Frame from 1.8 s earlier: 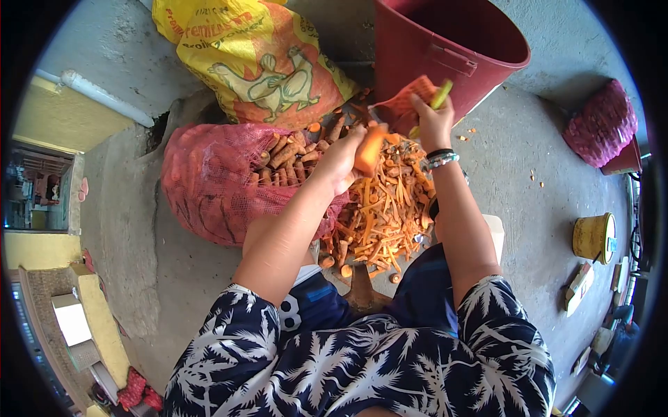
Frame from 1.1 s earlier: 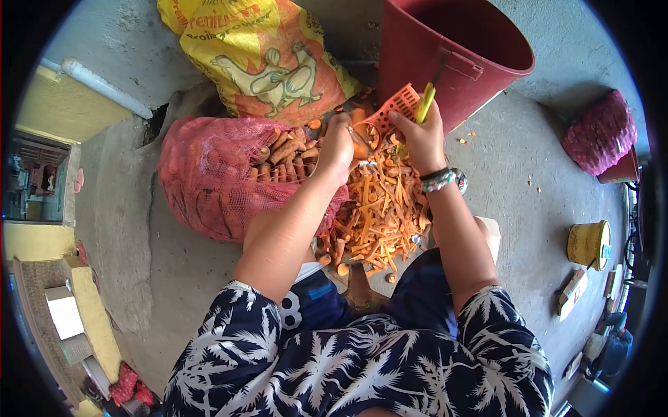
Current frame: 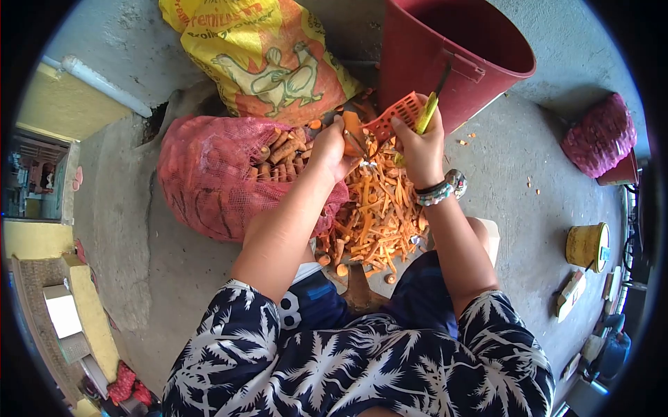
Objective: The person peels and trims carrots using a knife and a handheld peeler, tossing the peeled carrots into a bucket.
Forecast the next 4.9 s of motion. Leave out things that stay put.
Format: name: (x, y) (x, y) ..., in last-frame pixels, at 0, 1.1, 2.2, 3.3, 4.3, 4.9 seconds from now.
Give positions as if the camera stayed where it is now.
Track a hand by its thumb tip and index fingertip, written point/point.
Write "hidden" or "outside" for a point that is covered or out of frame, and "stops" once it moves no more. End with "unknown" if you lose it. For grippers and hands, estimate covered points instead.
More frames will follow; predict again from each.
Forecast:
orange plastic peeler: (388, 119) (406, 106) (397, 120) (394, 123) (393, 121) (438, 116)
knife with yellow-green handle: (430, 107) (440, 98) (433, 107) (437, 117) (435, 108) (469, 116)
short carrot: (353, 134) (351, 146) (365, 146) (354, 139) (365, 142) (358, 147)
left hand: (340, 116)/(357, 121) (339, 121)/(358, 128) (351, 122)/(368, 124) (343, 122)/(362, 126) (352, 123)/(367, 121) (373, 138)/(367, 143)
right hand: (397, 119)/(412, 99) (411, 106)/(423, 91) (402, 120)/(414, 101) (401, 124)/(417, 107) (399, 120)/(412, 102) (446, 111)/(459, 103)

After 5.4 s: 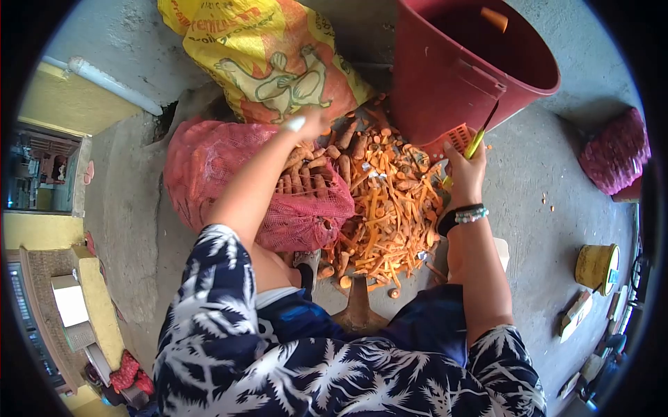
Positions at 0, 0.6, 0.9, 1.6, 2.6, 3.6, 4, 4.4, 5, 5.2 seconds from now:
orange plastic peeler: (447, 143) (395, 185) (384, 198) (395, 231) (391, 226) (393, 215) (373, 220) (376, 220) (375, 220) (392, 189)
knife with yellow-green handle: (477, 140) (392, 161) (390, 171) (399, 200) (390, 192) (402, 181) (390, 185) (394, 186) (383, 196) (408, 169)
long carrot: hidden (309, 142) (330, 141) (358, 181) (357, 174) (341, 162) (345, 155) (354, 163) (393, 191) (352, 132)
left hand: (327, 126)/(326, 121) (314, 148)/(303, 136) (325, 131)/(333, 131) (381, 204)/(357, 188) (383, 189)/(342, 176) (334, 161)/(327, 145) (339, 160)/(335, 147) (346, 168)/(344, 154) (385, 201)/(385, 177) (340, 141)/(350, 136)
right hand: (448, 143)/(462, 131) (393, 179)/(391, 159) (386, 194)/(386, 165) (396, 226)/(390, 191) (390, 217)/(383, 193) (392, 206)/(393, 196) (374, 223)/(368, 195) (376, 223)/(368, 199) (380, 226)/(377, 218) (396, 190)/(404, 174)

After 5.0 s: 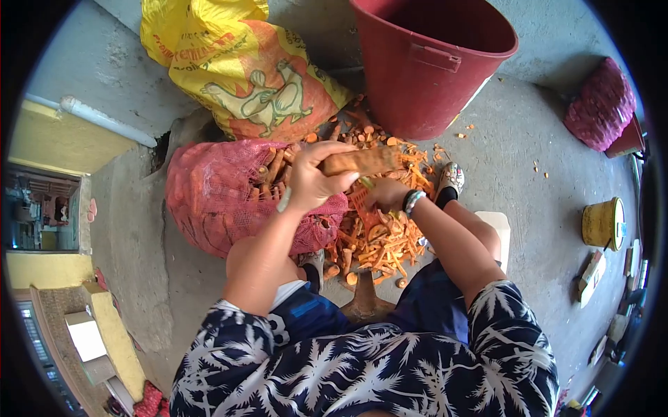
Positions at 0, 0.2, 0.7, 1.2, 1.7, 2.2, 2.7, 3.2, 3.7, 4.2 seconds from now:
orange plastic peeler: (363, 204) (375, 175) (359, 135) (389, 102) (367, 108) (353, 126) (354, 127) (390, 98) (371, 106) (356, 132)
knife with yellow-green handle: (366, 181) (387, 153) (406, 121) (424, 97) (403, 94) (392, 109) (393, 111) (430, 89) (407, 89) (398, 118)
long carrot: (361, 162) (323, 123) (322, 142) (330, 154) (338, 153) (327, 141) (325, 141) (331, 147) (345, 152) (325, 140)
left hand: (355, 170)/(353, 152) (312, 131)/(323, 127) (306, 124)/(327, 124) (321, 133)/(343, 142) (322, 129)/(338, 136) (309, 129)/(331, 129) (311, 129)/(329, 127) (320, 131)/(338, 132) (325, 134)/(345, 137) (306, 129)/(330, 128)
right hand: (368, 208)/(365, 203) (379, 175)/(385, 160) (366, 133)/(385, 116) (391, 97)/(404, 90) (373, 106)/(386, 91) (357, 124)/(372, 102) (357, 127)/(373, 106) (397, 93)/(415, 80) (376, 102)/(389, 85) (362, 128)/(379, 111)

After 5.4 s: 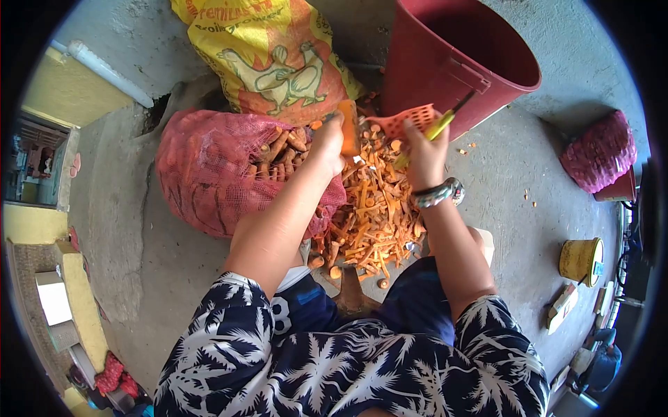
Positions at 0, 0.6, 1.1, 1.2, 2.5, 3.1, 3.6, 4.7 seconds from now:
orange plastic peeler: (403, 121) (432, 102) (397, 114) (409, 107) (393, 131) (413, 114) (419, 114) (453, 136)
knife with yellow-green handle: (441, 123) (466, 106) (435, 105) (446, 102) (435, 130) (453, 115) (460, 116) (472, 128)
long carrot: (349, 128) (360, 143) (363, 144) (366, 153) (355, 136) (365, 150) (367, 150) (503, 31)
left hand: (338, 112)/(353, 117) (354, 124)/(372, 130) (355, 124)/(370, 130) (358, 130)/(370, 138) (345, 120)/(363, 122) (383, 152)/(382, 144) (367, 143)/(393, 144) (361, 98)/(355, 91)
right hand: (406, 122)/(423, 111) (438, 99)/(453, 93) (401, 113)/(415, 99) (416, 105)/(431, 93) (399, 129)/(415, 116) (420, 113)/(435, 101) (426, 113)/(441, 101) (453, 134)/(464, 124)

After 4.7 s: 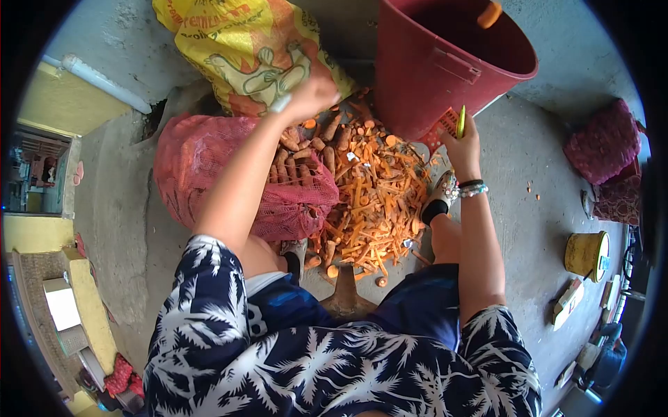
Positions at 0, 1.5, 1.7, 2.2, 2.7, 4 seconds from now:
orange plastic peeler: (440, 130) (376, 176) (372, 183) (434, 174) (435, 179) (364, 199)
knife with yellow-green handle: (461, 121) (386, 147) (376, 156) (430, 144) (419, 154) (371, 159)
thick carrot: hidden (326, 132) (357, 130) (384, 144) (381, 138) (326, 147)
left hand: (340, 97)/(335, 89) (284, 153)/(320, 146) (327, 137)/(347, 148) (343, 177)/(336, 182) (383, 153)/(374, 144) (336, 173)/(326, 146)
right hand: (440, 128)/(452, 118) (375, 179)/(369, 149) (375, 182)/(372, 152) (434, 163)/(434, 145) (437, 168)/(433, 159) (367, 169)/(375, 166)

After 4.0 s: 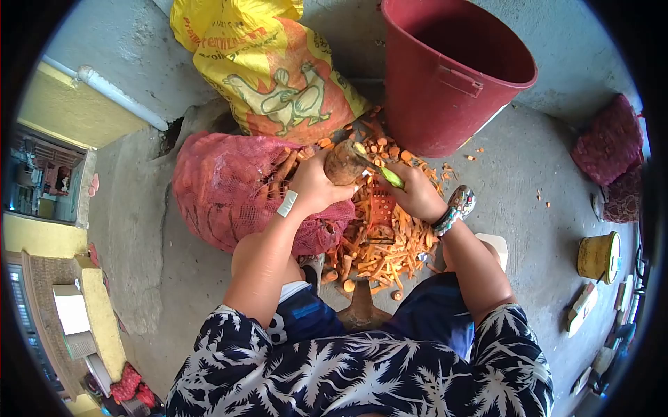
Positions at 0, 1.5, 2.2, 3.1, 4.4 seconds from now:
orange plastic peeler: (380, 210) (383, 197) (386, 189) (391, 214) (409, 117)
knife with yellow-green handle: (385, 173) (391, 161) (394, 155) (378, 181) (452, 110)
thick carrot: (345, 162) (322, 138) (350, 143) (338, 149) (343, 157)
left hand: (354, 186)/(344, 162) (329, 137)/(313, 123) (351, 169)/(345, 145) (348, 163)/(349, 156) (334, 138)/(353, 145)
right hand: (382, 182)/(389, 179) (385, 179)/(392, 180) (387, 162)/(393, 164) (384, 192)/(394, 192) (424, 111)/(425, 113)

